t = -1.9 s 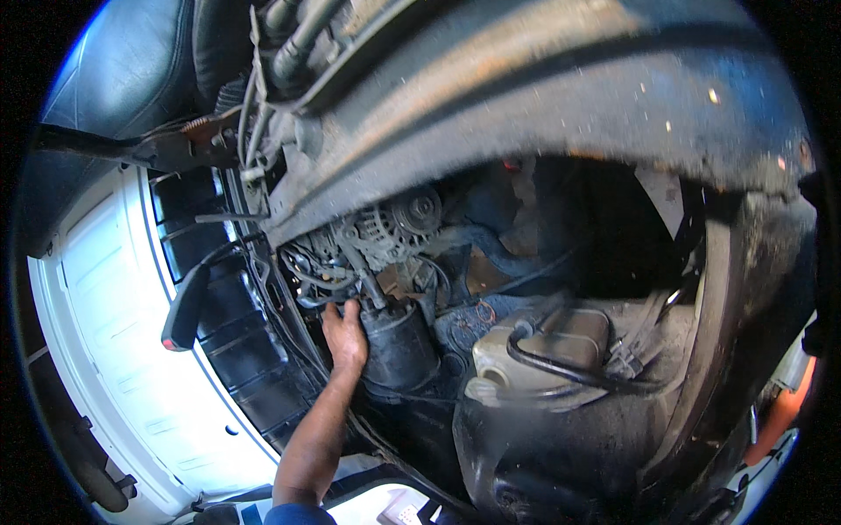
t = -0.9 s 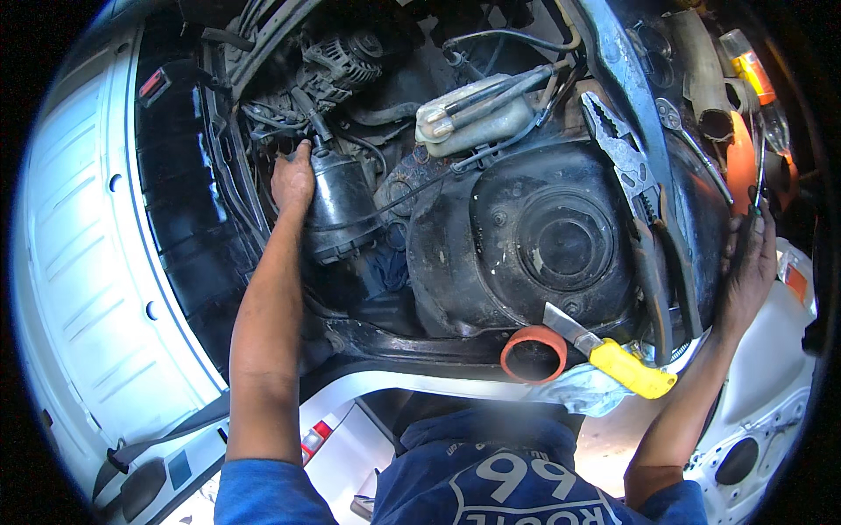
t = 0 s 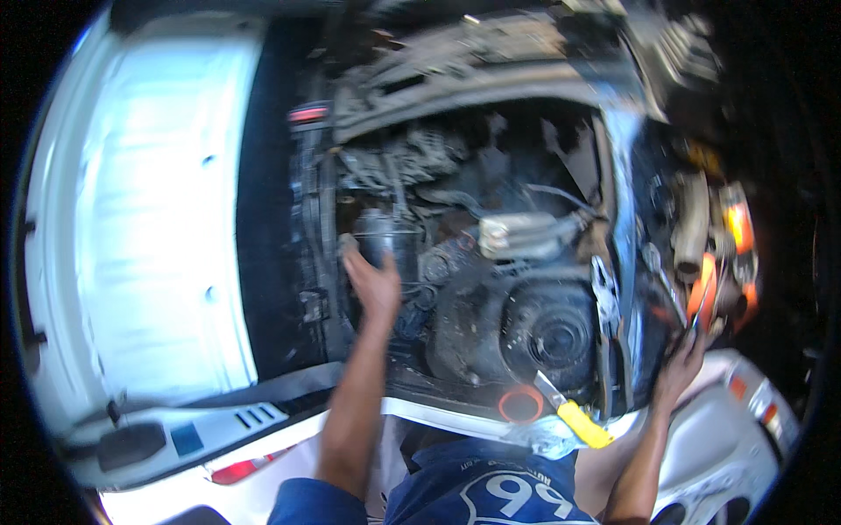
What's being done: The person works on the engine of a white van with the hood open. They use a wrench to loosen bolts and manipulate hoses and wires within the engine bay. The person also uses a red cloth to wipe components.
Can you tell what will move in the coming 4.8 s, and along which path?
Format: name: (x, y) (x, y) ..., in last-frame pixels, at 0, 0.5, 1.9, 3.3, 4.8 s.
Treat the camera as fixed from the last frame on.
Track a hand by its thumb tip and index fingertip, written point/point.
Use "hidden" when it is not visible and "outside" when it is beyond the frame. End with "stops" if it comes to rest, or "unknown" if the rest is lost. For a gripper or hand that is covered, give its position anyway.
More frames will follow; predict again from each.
green-handled screwdriver: (695, 323) (693, 315) (689, 313) (689, 320) (724, 285)
left hand: (386, 252)/(349, 243) (369, 284)/(388, 303) (364, 275)/(378, 294) (408, 224)/(383, 207) (437, 351)/(418, 335)
right hand: (694, 332)/(690, 320) (695, 316)/(703, 305) (690, 312)/(693, 304) (683, 321)/(690, 312) (697, 320)/(699, 325)

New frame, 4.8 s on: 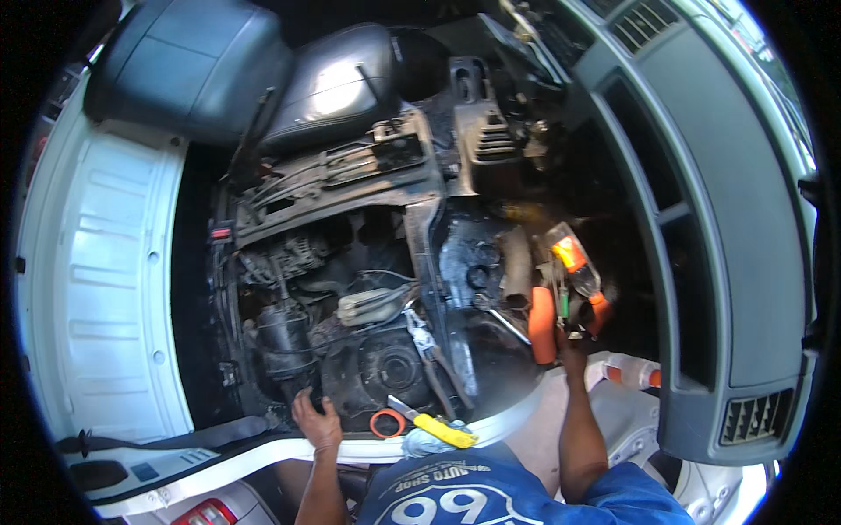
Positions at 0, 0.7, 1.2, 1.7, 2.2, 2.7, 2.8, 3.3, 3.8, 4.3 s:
orange curved rubber hose: (541, 324) (532, 328) (316, 362) (299, 350) (279, 318) (270, 316) (268, 311) (264, 306) (265, 309) (270, 321)
left hand: (326, 401)/(309, 390) (333, 398)/(315, 386) (300, 344)/(302, 339) (284, 345)/(297, 331) (270, 308)/(266, 313) (267, 307)/(260, 314) (264, 301)/(256, 309) (261, 300)/(255, 311) (280, 317)/(251, 314) (265, 318)/(270, 321)
right hand: (563, 339)/(569, 343) (525, 365)/(555, 338) (348, 403)/(335, 376) (310, 396)/(325, 359) (328, 397)/(333, 366) (337, 393)/(341, 363) (338, 392)/(341, 364) (339, 393)/(342, 366) (339, 391)/(342, 366) (337, 386)/(338, 365)

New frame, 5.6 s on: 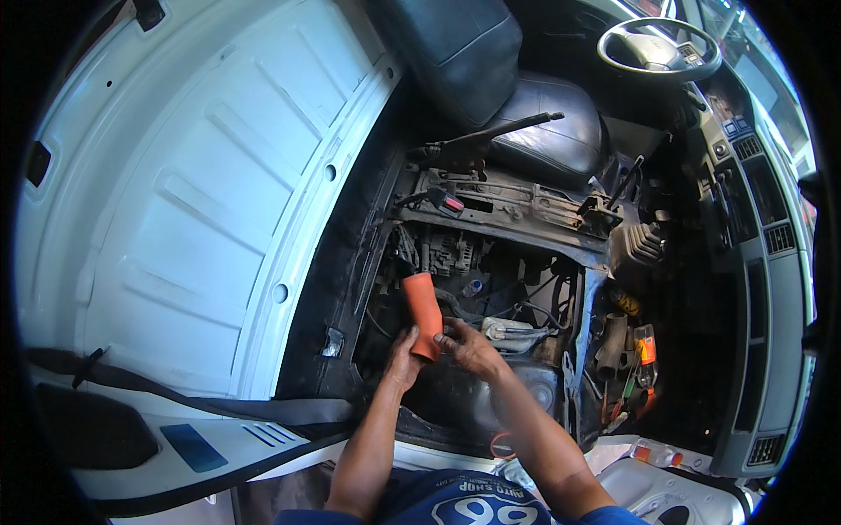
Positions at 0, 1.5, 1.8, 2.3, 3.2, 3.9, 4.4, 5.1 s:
orange curved rubber hose: (424, 315) (412, 308) (419, 324) (406, 307) (421, 314) (391, 291) (397, 295) (391, 284)
left hand: (413, 328)/(427, 326) (397, 317)/(416, 318) (404, 329)/(415, 331) (387, 328)/(388, 328) (381, 326)/(412, 339) (398, 300)/(388, 295) (409, 322)/(389, 301) (384, 315)/(360, 302)
right hand: (434, 338)/(444, 321) (423, 344)/(433, 320) (431, 323)/(434, 321) (407, 312)/(418, 303) (452, 310)/(449, 274) (406, 339)/(413, 308) (411, 311)/(406, 316) (394, 287)/(386, 302)

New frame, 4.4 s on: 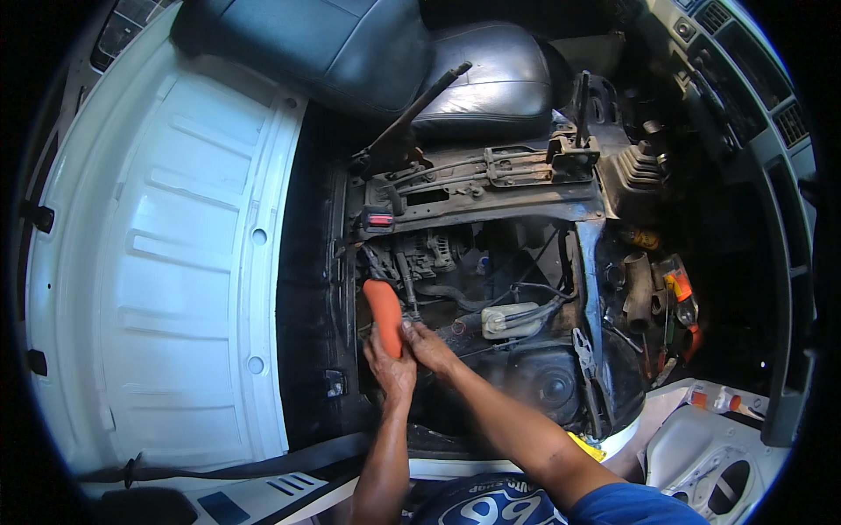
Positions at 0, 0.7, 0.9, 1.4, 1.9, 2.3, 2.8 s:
orange curved rubber hose: (385, 315) (377, 305) (379, 305) (384, 305) (382, 297) (381, 291) (384, 301)
left hand: (404, 340)/(376, 326) (377, 340)/(353, 333) (383, 340)/(358, 334) (390, 340)/(382, 339) (379, 325)/(378, 319) (377, 293)/(386, 302) (372, 287)/(378, 292)
right hand: (403, 328)/(405, 330) (380, 308)/(380, 323) (383, 309)/(385, 323) (383, 312)/(401, 308) (387, 321)/(396, 290) (387, 311)/(391, 293) (392, 316)/(400, 297)

